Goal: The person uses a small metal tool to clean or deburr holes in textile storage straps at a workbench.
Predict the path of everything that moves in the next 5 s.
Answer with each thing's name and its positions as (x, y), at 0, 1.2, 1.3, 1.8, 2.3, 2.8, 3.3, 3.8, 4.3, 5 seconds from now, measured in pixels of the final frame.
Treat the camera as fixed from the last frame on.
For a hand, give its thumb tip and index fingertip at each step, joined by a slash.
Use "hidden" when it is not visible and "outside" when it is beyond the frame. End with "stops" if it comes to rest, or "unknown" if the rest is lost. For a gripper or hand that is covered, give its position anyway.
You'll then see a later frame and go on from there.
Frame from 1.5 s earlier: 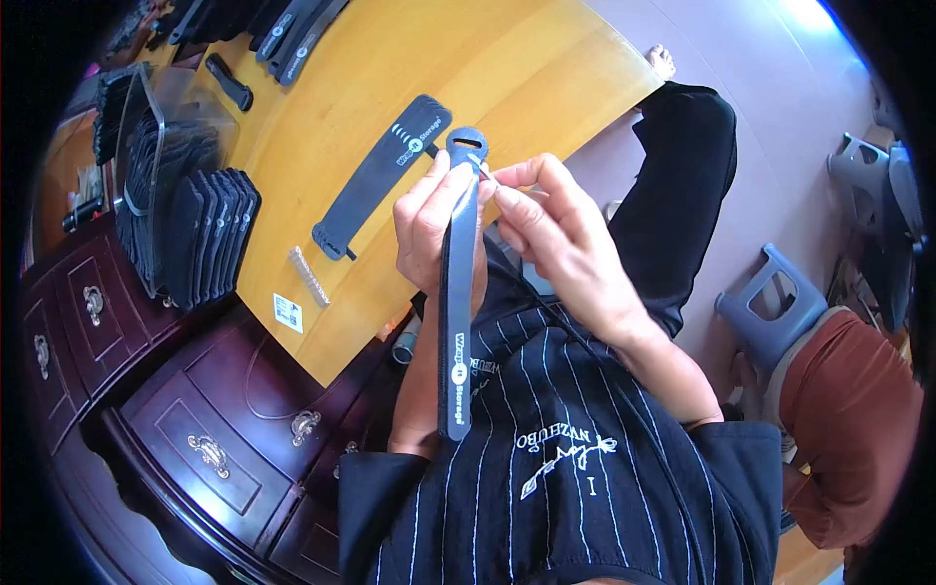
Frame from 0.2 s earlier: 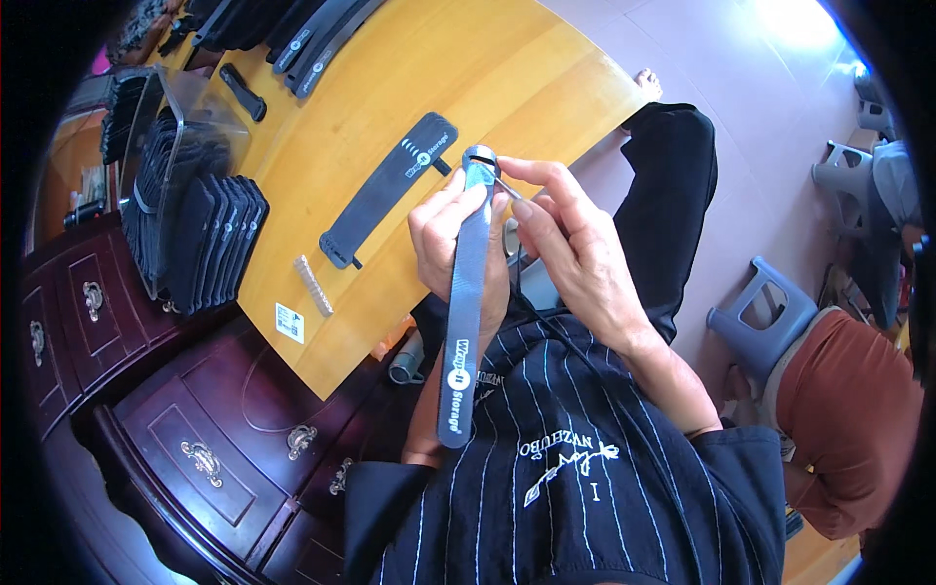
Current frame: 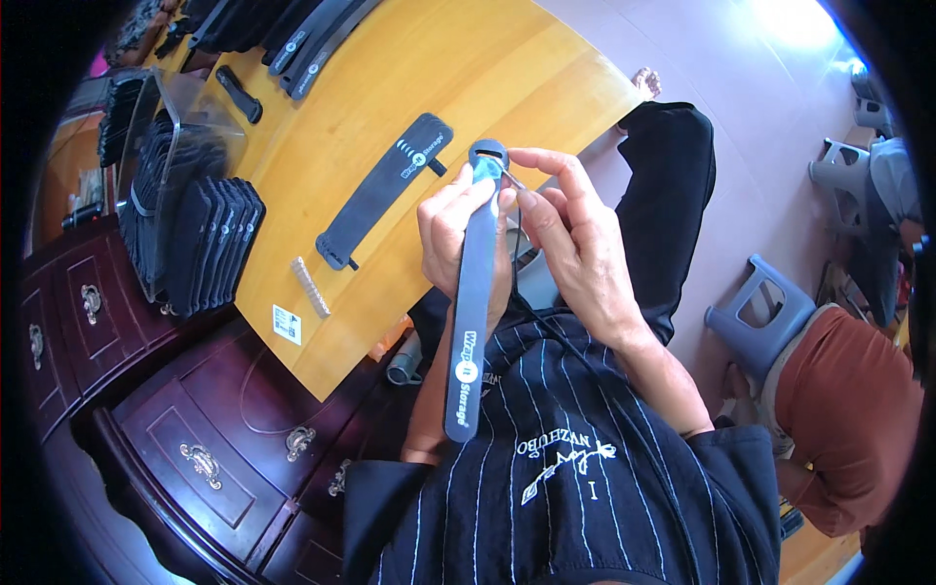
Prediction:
small metal pick tool with purple handle: (515, 181) (531, 214) (526, 214) (521, 227) (476, 227) (410, 191) (424, 129) (497, 162) hidden (409, 37)
thin stack of gray Wrap-It straps: (474, 290) (386, 235) (373, 208) (371, 238) (370, 262) (323, 240) (378, 175) (341, 142) (349, 217) (323, 204)
gray Wrap-It strap: hidden hidden hidden hidden (358, 274) (302, 250) (323, 158) (294, 133) outside outside
left hand: (512, 193)/(484, 186) (521, 225)/(495, 182) (521, 219)/(493, 178) (508, 231)/(505, 220) (496, 262)/(493, 267) (435, 227)/(451, 249) (455, 225)/(481, 209) (371, 180)/(418, 209) (378, 307)/(440, 340) (390, 249)/(428, 211)
right hand: (525, 197)/(521, 162) (554, 225)/(545, 212) (550, 227)/(542, 218) (546, 236)/(538, 221) (503, 238)/(500, 222) (444, 197)/(439, 181) (448, 127)/(440, 117) (464, 215)/(451, 125) outside (413, 47)/(426, 34)

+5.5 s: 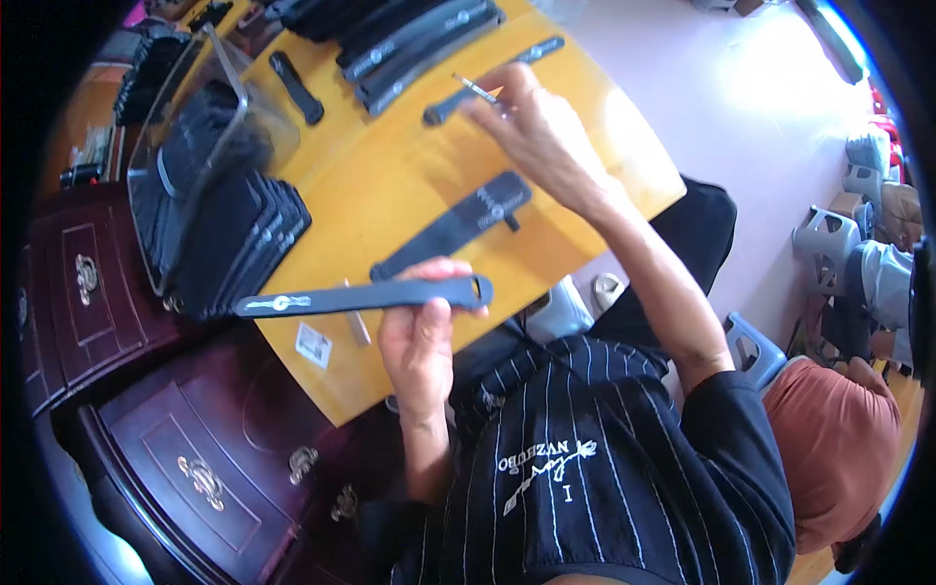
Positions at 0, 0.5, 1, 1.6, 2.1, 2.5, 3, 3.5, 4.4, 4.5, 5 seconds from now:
small metal pick tool with purple handle: (488, 98) (522, 317) (526, 314) (513, 307) (503, 308) (494, 284) (511, 273) (523, 279) (524, 286) (522, 290) (544, 294)
thin stack of gray Wrap-It straps: (366, 297) (420, 320) (425, 326) (425, 359) (423, 383) (476, 374) (494, 369) (514, 376) (432, 373) (421, 364) (425, 345)
left hand: (435, 300)/(444, 263) (481, 305)/(467, 266) (482, 311)/(471, 272) (487, 308)/(456, 295) (485, 315)/(463, 309) (483, 312)/(487, 300) (498, 311)/(504, 294) (516, 321)/(522, 307) (507, 328)/(490, 319) (499, 329)/(483, 318) (535, 291)/(529, 283)
right hand: (466, 123)/(493, 91) (532, 331)/(521, 306) (541, 327)/(534, 309) (530, 315)/(517, 301) (522, 313)/(503, 306) (508, 299)/(500, 283) (523, 284)/(522, 257) (539, 284)/(526, 259) (536, 293)/(515, 273) (533, 301)/(513, 286) (561, 311)/(548, 280)

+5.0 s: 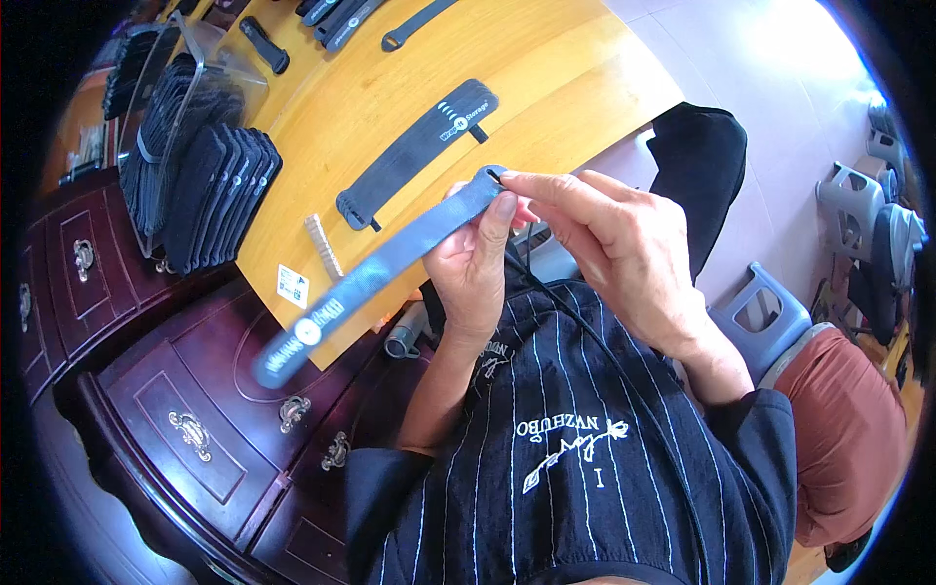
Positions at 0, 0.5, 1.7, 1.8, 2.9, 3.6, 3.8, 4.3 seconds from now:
small metal pick tool with purple handle: (524, 197) (541, 220) (519, 202) (501, 192) (514, 195) (510, 167) (492, 196) (543, 186)
thin stack of gray Wrap-It straps: (388, 265) (379, 309) (348, 247) (344, 254) (379, 235) (397, 182) (361, 185) (387, 158)
gray Wrap-It strap: hidden hidden hidden hidden hidden (391, 175) (340, 183) (352, 159)
left hand: (515, 197)/(510, 190) (517, 227)/(510, 215) (482, 216)/(499, 193) (481, 210)/(497, 188) (519, 211)/(514, 195) (510, 238)/(524, 258) (459, 252)/(485, 267) (478, 254)/(507, 253)
right hand: (546, 218)/(528, 181) (563, 223)/(529, 199) (536, 222)/(515, 183) (522, 227)/(503, 171) (539, 220)/(541, 193) (537, 186)/(533, 165) (526, 211)/(517, 180) (495, 229)/(483, 196)

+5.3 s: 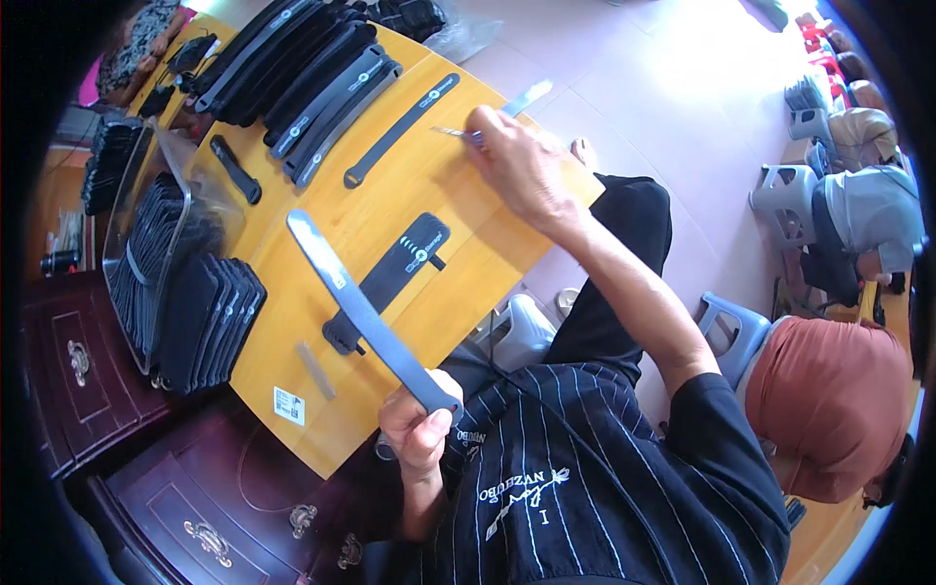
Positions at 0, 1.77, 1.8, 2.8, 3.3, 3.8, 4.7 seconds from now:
small metal pick tool with purple handle: (468, 136) (474, 341) (476, 341) (461, 332) (450, 334) (453, 327) (461, 323)
thin stack of gray Wrap-It straps: (366, 319) (370, 357) (371, 356) (421, 433) (468, 421) (475, 420) (354, 350)
gray Wrap-It strap: (510, 111) (422, 177) stops
left hand: (448, 416)/(450, 413) (431, 337)/(419, 311) (434, 338)/(422, 312) (434, 342)/(431, 330) (430, 356)/(445, 346) (444, 362)/(458, 348) (468, 328)/(461, 321)
right hand: (472, 140)/(483, 132) (494, 354)/(484, 336) (495, 353)/(486, 335) (493, 340)/(481, 325) (479, 350)/(468, 331) (467, 337)/(457, 317) (494, 341)/(487, 323)

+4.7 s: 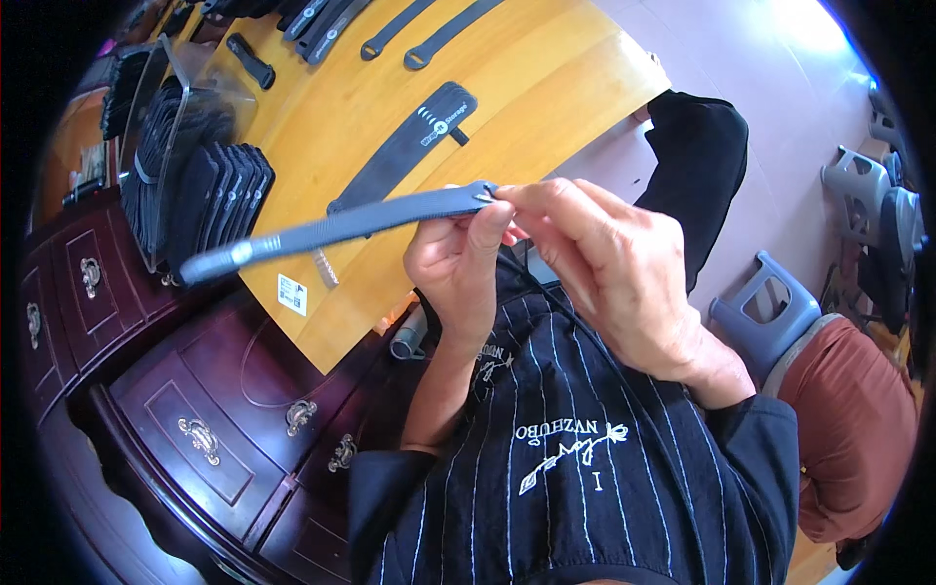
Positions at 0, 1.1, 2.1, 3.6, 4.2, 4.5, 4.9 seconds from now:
small metal pick tool with purple handle: (493, 199) (505, 203) (660, 13) (568, 97) (587, 194) (540, 159) (521, 170)
thin stack of gray Wrap-It straps: (348, 225) (347, 192) (383, 197) (361, 214) (421, 217) (383, 242) (342, 284)
gray Wrap-It strap: (348, 225) (333, 198) outside (558, 19) stops
left hand: (502, 207)/(494, 199) (424, 267)/(447, 292) (461, 334)/(463, 336) (441, 283)/(457, 292) (546, 288)/(543, 251) (509, 243)/(483, 177) (432, 234)/(420, 214)
right hand: (535, 228)/(528, 204) (465, 284)/(457, 231) (648, 11)/(664, 13) (542, 100)/(560, 98) (573, 226)/(571, 249) (540, 167)/(512, 225) (526, 176)/(520, 205)

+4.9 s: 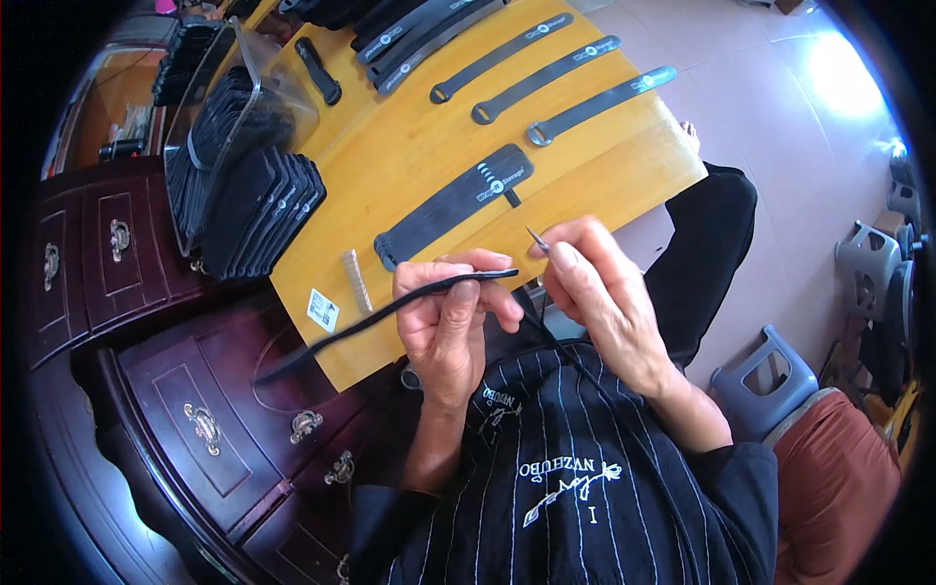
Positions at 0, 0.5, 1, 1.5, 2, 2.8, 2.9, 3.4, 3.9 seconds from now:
small metal pick tool with purple handle: (543, 244) (518, 286) (519, 289) (524, 280) (529, 289) (526, 286) (524, 285) (513, 285) (524, 290)
thin stack of gray Wrap-It straps: (383, 313) (394, 323) (401, 327) (412, 335) (402, 331) (448, 373) (474, 369) (490, 379) (508, 377)
left hand: (463, 286)/(457, 268) (475, 282)/(463, 264) (486, 288)/(471, 268) (493, 282)/(480, 265) (485, 286)/(477, 265) (504, 288)/(495, 274) (504, 293)/(496, 283) (493, 305)/(502, 290) (494, 317)/(506, 310)
right hand: (546, 251)/(538, 272) (545, 309)/(542, 282) (542, 313)/(536, 284) (560, 300)/(548, 274) (561, 308)/(545, 283) (559, 308)/(549, 281) (557, 308)/(548, 282) (551, 305)/(543, 275) (545, 298)/(534, 280)

